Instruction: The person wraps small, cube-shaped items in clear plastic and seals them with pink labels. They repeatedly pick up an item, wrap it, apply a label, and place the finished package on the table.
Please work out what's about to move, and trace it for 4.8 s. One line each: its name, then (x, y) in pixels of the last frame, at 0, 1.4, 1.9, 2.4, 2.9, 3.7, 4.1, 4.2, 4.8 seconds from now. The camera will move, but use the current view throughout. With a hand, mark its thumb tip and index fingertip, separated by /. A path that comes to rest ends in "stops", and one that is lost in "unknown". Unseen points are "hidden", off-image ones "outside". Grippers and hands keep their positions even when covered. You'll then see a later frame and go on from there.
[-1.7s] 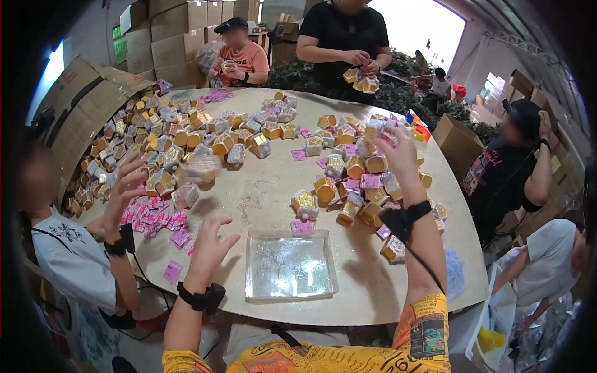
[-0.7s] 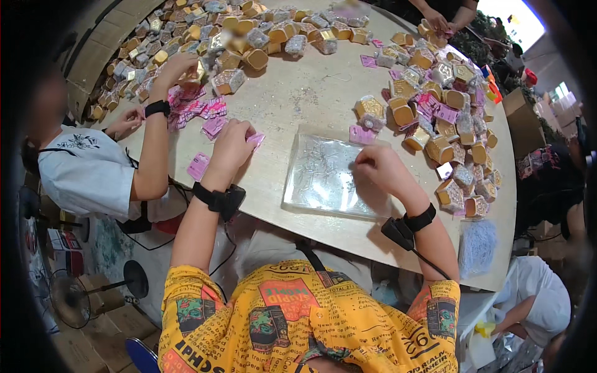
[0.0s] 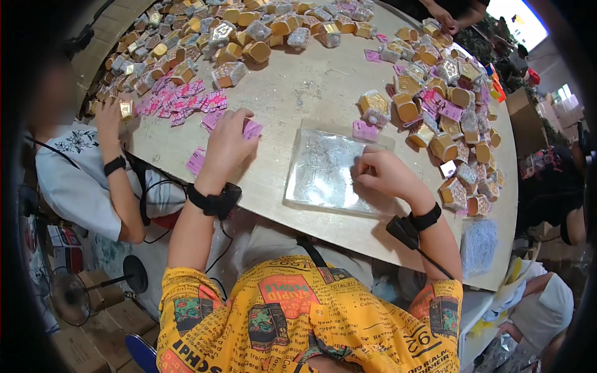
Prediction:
pink paper label: (251, 130) (338, 141) (346, 155) (344, 148) (348, 147) (356, 166) hidden hidden hidden
left hand: (254, 136)/(250, 114) (338, 154)/(329, 143) (346, 165)/(340, 150) (349, 161)/(349, 134) (342, 147)/(345, 141) (352, 160)/(348, 153) (346, 154)/(344, 152) (349, 150)/(345, 150) (303, 45)/(291, 40)
right hand: (363, 178)/(364, 173) (367, 153)/(367, 152) (358, 145)/(360, 143) (358, 141)/(356, 143) (355, 139)/(353, 142) (361, 153)/(358, 157) (360, 155)/(358, 147) (362, 156)/(359, 146) (407, 127)/(408, 118)

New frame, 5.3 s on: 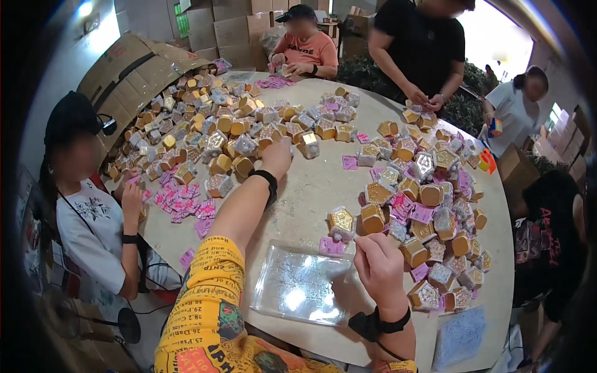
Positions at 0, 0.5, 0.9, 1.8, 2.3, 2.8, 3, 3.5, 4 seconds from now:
gold and white house ornament: (283, 147) (284, 145) (285, 153) (283, 208) (282, 211) (276, 212) (276, 214) (287, 210) hidden
left hand: (284, 152)/(286, 143) (288, 154)/(286, 149) (280, 162)/(284, 163) (279, 195)/(293, 197) (282, 200)/(294, 201) (280, 203)/(290, 205) (277, 203)/(289, 204) (281, 205)/(296, 210) (226, 233)/(230, 220)
right hand: (357, 249)/(358, 240) (361, 246)/(360, 237) (351, 245)/(350, 237) (303, 225)/(308, 225) (305, 227)/(309, 227) (300, 231)/(303, 226) (298, 232)/(300, 230) (304, 222)/(308, 223) (366, 238)/(368, 228)

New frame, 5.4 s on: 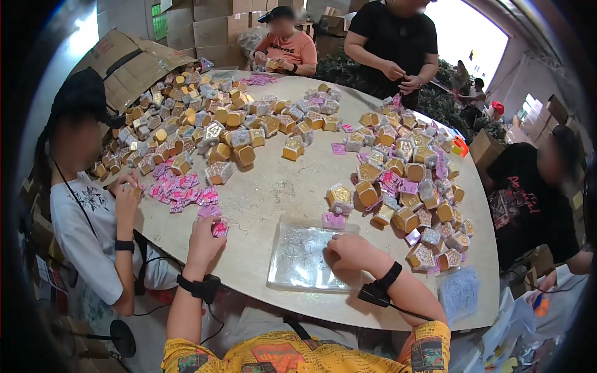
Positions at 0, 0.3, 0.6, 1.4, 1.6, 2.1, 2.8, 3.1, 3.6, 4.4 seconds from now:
pink paper label: (220, 228) (222, 226) (221, 224) (272, 225) (278, 227) (286, 222) (310, 222) (318, 229) (330, 242) (344, 202)
gold and white house ornament: (293, 147) (293, 147) (293, 147) (293, 147) (293, 147) (293, 147) (293, 147) (293, 147) (293, 147) (301, 133)
left hand: (222, 236)/(217, 221) (225, 233)/(220, 219) (225, 230)/(223, 214) (268, 233)/(272, 210) (277, 237)/(281, 212) (289, 233)/(287, 200) (304, 210)/(303, 207) (308, 221)/(308, 215) (319, 222)/(319, 218) (305, 146)/(293, 144)
right hand: (335, 263)/(336, 256) (333, 261)/(332, 258) (333, 257)/(332, 255) (315, 224)/(317, 222) (309, 219)/(310, 217) (306, 218)/(309, 221) (321, 208)/(323, 208) (324, 209)/(323, 210) (335, 220)/(336, 221) (357, 204)/(357, 199)

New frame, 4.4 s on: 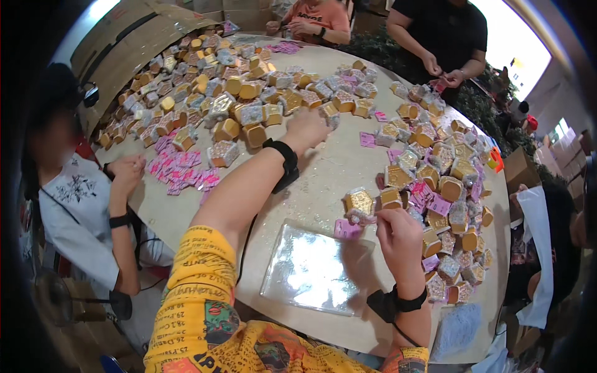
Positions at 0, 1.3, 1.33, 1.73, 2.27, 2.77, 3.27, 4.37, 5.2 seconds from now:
pink paper label: (364, 218) hidden hidden hidden (325, 222) hidden hidden (320, 183) (320, 183)
gold and white house ornament: (326, 117) (302, 188) (301, 188) (299, 189) (300, 190) (307, 198) hidden (331, 156) (331, 156)
left hand: (329, 132)/(316, 127) (291, 209)/(303, 177) (290, 209)/(303, 178) (285, 208)/(301, 183) (286, 213)/(299, 185) (296, 227)/(310, 187) (284, 257)/(290, 237) (307, 256)/(306, 251) (307, 257)/(307, 250)
right hand: (378, 221)/(380, 216) (330, 205)/(330, 201) (329, 206)/(330, 201) (327, 207)/(327, 204) (321, 210)/(323, 210) (335, 207)/(342, 206) (356, 257)/(359, 248) (322, 258)/(321, 251) (324, 258)/(320, 245)

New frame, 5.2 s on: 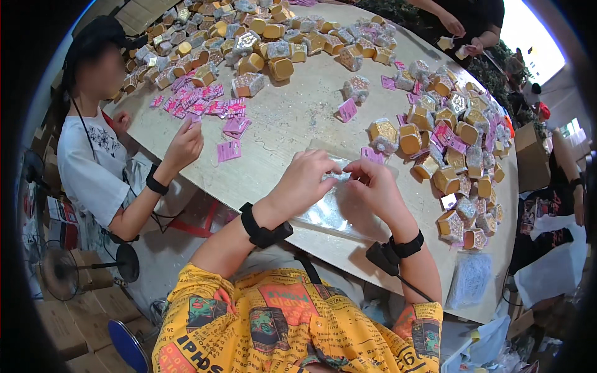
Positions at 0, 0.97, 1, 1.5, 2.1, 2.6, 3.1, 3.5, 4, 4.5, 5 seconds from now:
pink paper label: (229, 150) (238, 150) (240, 148) (287, 146) (337, 141) (360, 174) (360, 181) (383, 172) (411, 161) (436, 152) hidden
gold and white house ornament: (281, 69) (281, 69) (281, 69) (281, 69) (281, 69) (281, 69) (281, 69) (281, 69) (281, 69) (325, 80) (367, 95)
left hand: (335, 180)/(335, 173) (242, 152)/(239, 137) (247, 150)/(243, 135) (290, 121)/(294, 122) (332, 134)/(333, 128) (354, 155)/(353, 151) (350, 173)/(370, 157) (368, 164)/(366, 162) (395, 152)/(387, 157) (290, 63)/(274, 58) (360, 83)/(350, 86)
right hand: (351, 183)/(347, 170) (357, 180)/(355, 177) (358, 178)/(356, 176) (314, 153)/(311, 148) (348, 137)/(347, 139) (371, 152)/(368, 152) (367, 170)/(366, 172) (379, 168)/(380, 162) (406, 161)/(407, 150) (442, 159)/(444, 151) (441, 158)/(443, 151)

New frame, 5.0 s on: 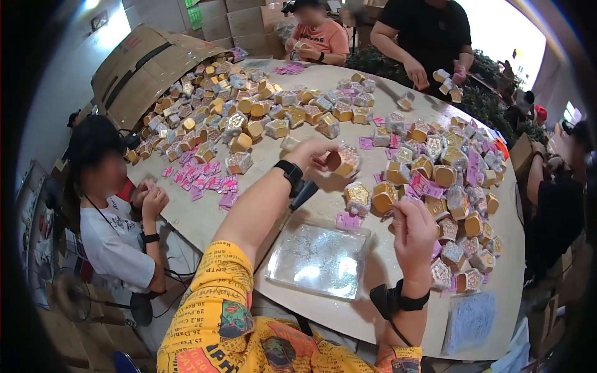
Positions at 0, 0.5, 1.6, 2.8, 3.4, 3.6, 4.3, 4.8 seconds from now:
gold and white house ornament: (342, 161) (339, 181) (336, 208) (338, 208) (339, 210) stops
left hand: (337, 151)/(331, 154) (324, 188)/(333, 159) (317, 211)/(337, 192) (314, 213)/(338, 193) (315, 214)/(338, 193) (316, 214)/(339, 194) stops
right hand: (400, 213)/(399, 206) (378, 212)/(380, 207) (362, 221)/(361, 213) (364, 223)/(363, 216) (366, 222)/(365, 216) unknown

